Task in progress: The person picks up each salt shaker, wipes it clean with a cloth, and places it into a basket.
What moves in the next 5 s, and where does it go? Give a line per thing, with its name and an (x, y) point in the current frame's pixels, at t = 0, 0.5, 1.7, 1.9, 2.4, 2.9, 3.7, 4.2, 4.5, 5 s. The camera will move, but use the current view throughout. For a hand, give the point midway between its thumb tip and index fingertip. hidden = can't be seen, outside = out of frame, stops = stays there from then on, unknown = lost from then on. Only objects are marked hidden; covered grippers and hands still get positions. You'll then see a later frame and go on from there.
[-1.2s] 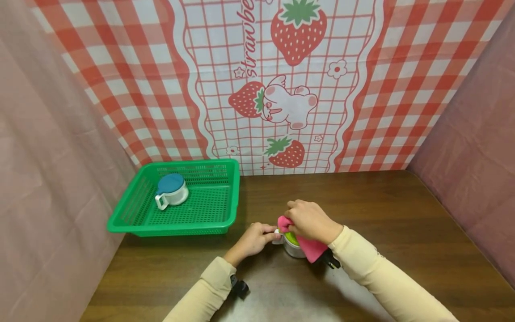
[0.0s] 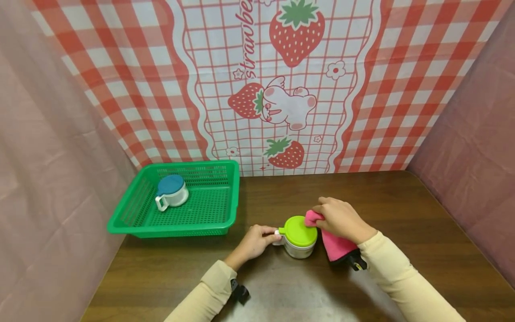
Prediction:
white salt shaker with lime green lid: (299, 238) (299, 238) (301, 238) (301, 238) (297, 235) (291, 226) (276, 201) (254, 180) (239, 172) (221, 166)
pink cloth: (335, 241) (342, 243) (347, 245) (349, 247) (352, 248) (353, 250) (358, 252) (356, 248) (349, 239) (349, 233)
left hand: (286, 234) (286, 234) (288, 234) (288, 234) (285, 231) (279, 224) (262, 199) (239, 180) (224, 173) (209, 167)
right hand: (317, 220) (328, 222) (333, 222) (334, 223) (336, 222) (339, 224) (343, 226) (344, 222) (343, 218) (347, 213)

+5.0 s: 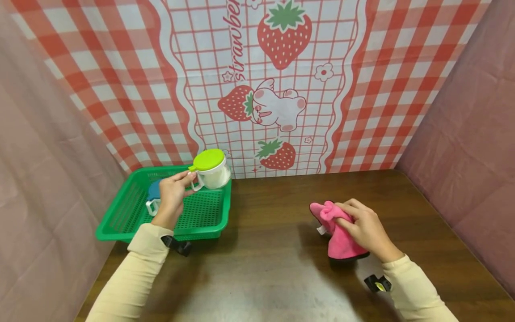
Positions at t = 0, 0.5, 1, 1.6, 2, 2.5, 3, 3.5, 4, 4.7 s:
white salt shaker with lime green lid: (212, 169) (200, 161) (200, 165) (203, 174) (208, 178) (211, 187) stops
pink cloth: (340, 233) (340, 230) (342, 230) (342, 232) (341, 232) (341, 233) (340, 233) (341, 232) (348, 230) (368, 226)
left hand: (200, 170) (189, 160) (190, 162) (194, 170) (200, 174) (204, 181) (200, 186) (198, 188) (197, 184) (198, 175)
right hand: (337, 212) (340, 209) (342, 210) (341, 211) (341, 211) (340, 212) (338, 213) (339, 212) (346, 210) (362, 206)

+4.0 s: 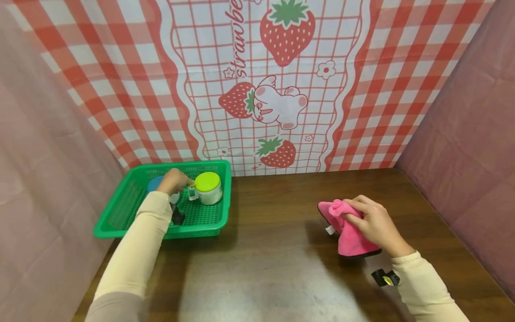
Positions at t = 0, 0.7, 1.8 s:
pink cloth: (348, 229) (369, 225) (354, 250)
left hand: (196, 182) (198, 173) (217, 168)
right hand: (346, 209) (363, 205) (341, 235)

